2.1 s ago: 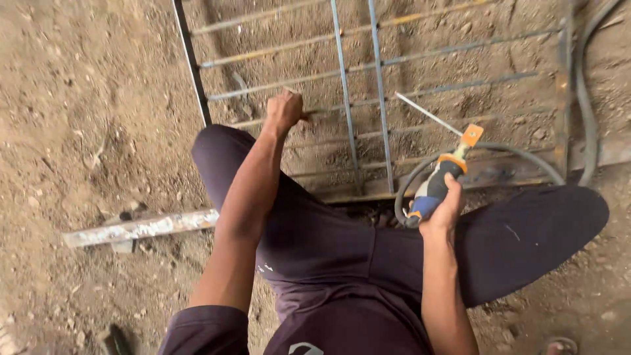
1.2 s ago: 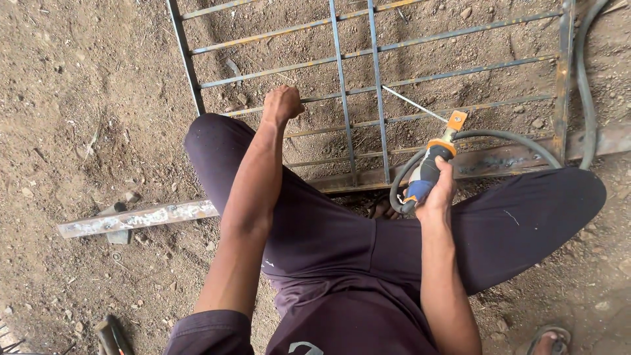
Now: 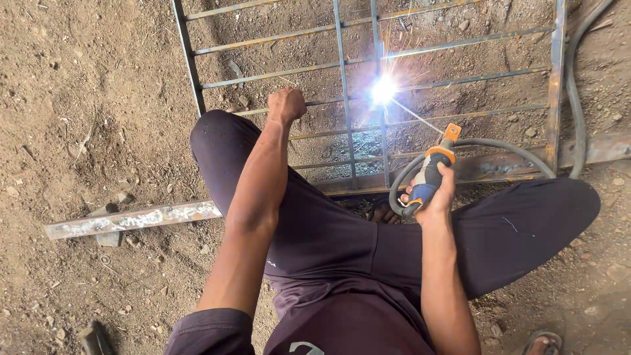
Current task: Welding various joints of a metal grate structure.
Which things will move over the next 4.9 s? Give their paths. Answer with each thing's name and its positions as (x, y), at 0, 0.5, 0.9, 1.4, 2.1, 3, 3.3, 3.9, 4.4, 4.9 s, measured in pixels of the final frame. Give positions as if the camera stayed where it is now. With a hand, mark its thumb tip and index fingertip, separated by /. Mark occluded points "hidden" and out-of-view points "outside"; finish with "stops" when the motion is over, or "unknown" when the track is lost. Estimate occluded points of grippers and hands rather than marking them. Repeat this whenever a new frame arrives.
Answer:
orange and blue welding electrode holder: (432, 172) (423, 171) (398, 171) (396, 171) (399, 167) (397, 167) (397, 161) (366, 124) stops
right hand: (444, 164)/(423, 169) (433, 168)/(414, 170) (406, 163)/(395, 167) (405, 164)/(389, 169) (407, 160)/(397, 161) (403, 159)/(388, 166) (401, 159)/(392, 162) (370, 147)/(369, 115) (374, 143)/(365, 110) (369, 147)/(364, 111)

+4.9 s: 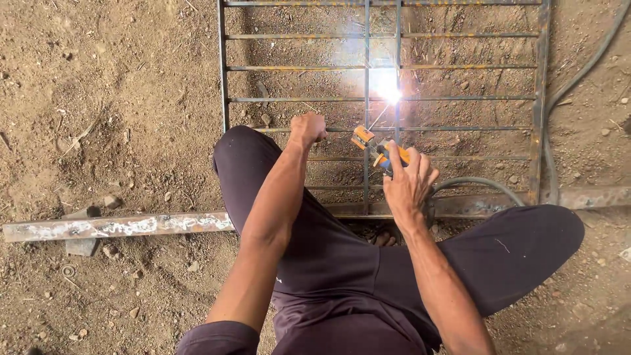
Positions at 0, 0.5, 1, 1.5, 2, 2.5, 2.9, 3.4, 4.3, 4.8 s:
orange and blue welding electrode holder: (386, 154) (385, 152) (370, 158) (374, 157) (374, 161) (374, 161) (376, 181) (407, 236) stops
left hand: (319, 131)/(316, 136) (316, 131)/(316, 137) (315, 128)/(318, 131) (317, 133)/(319, 136) (323, 131)/(320, 137) (323, 129)/(321, 136) (322, 134)/(321, 139) (330, 137)/(328, 144) (323, 147)/(326, 149) (324, 149)/(324, 151)
right hand: (387, 178)/(392, 144) (385, 176)/(390, 143) (375, 178)/(378, 148) (376, 180)/(378, 150) (374, 184)/(376, 152) (374, 185)/(378, 151) (383, 204)/(387, 173) (411, 260)/(413, 230) (407, 256)/(414, 223) (405, 260)/(412, 225)

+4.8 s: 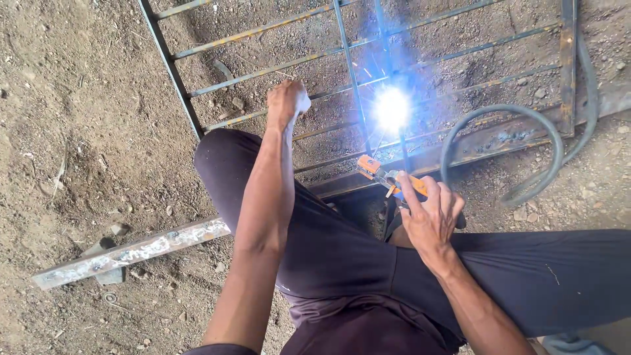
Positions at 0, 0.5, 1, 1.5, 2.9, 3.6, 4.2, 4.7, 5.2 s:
orange and blue welding electrode holder: (398, 183) (377, 192) (377, 191) (377, 194) (426, 222) (417, 223) (418, 223) (421, 222) (434, 216)
right hand: (404, 209)/(402, 175) (385, 211)/(374, 184) (383, 216)/(375, 183) (382, 218)/(374, 185) (423, 232)/(423, 217) (414, 227)/(411, 216) (417, 227)/(412, 214) (418, 229)/(415, 211) (435, 220)/(429, 219)

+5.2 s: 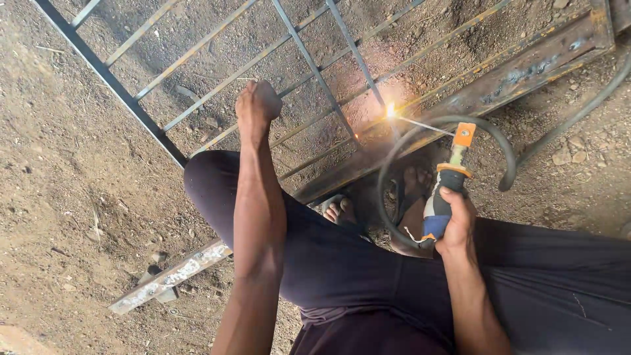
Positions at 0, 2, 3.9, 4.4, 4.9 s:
orange and blue welding electrode holder: (448, 184) hidden hidden outside outside
left hand: (265, 99)/(267, 105) (261, 72)/(263, 80) outside outside outside

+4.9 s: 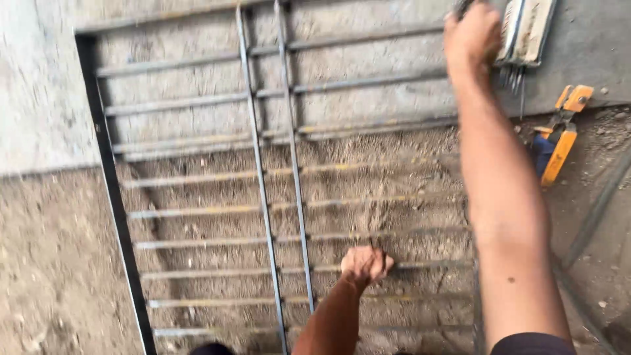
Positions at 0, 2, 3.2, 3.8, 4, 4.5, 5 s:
orange and blue welding electrode holder: (558, 136) hidden (561, 87) (566, 91) (569, 92) (577, 94) (555, 154)
dark metal welding ground hook: (463, 9) outside stops
left hand: (382, 260)/(370, 267) (407, 257)/(393, 262) (410, 249)/(396, 256) (410, 249)/(392, 258) (410, 253)/(391, 263) (409, 254)/(389, 262) (399, 253)/(393, 255)

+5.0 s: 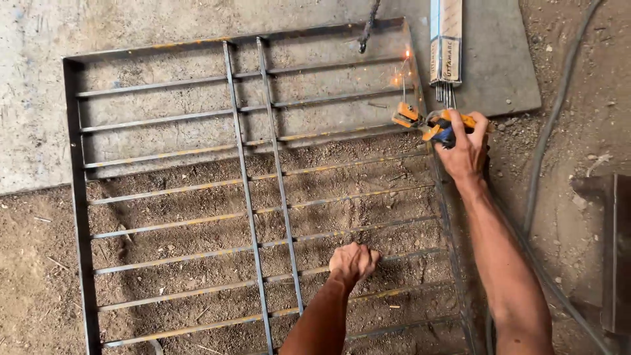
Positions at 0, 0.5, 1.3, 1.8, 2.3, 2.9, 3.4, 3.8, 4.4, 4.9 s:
orange and blue welding electrode holder: (440, 126) (450, 131) (452, 131) (451, 132) (450, 131) (452, 156) (458, 167) stops
right hand: (439, 140)/(453, 109) (447, 151)/(463, 116) (447, 151)/(466, 113) (446, 153)/(464, 116) (445, 152)/(465, 117) (448, 169)/(465, 139) (457, 183)/(473, 151) (452, 184)/(471, 151) (449, 186)/(471, 152) (448, 187)/(470, 155)

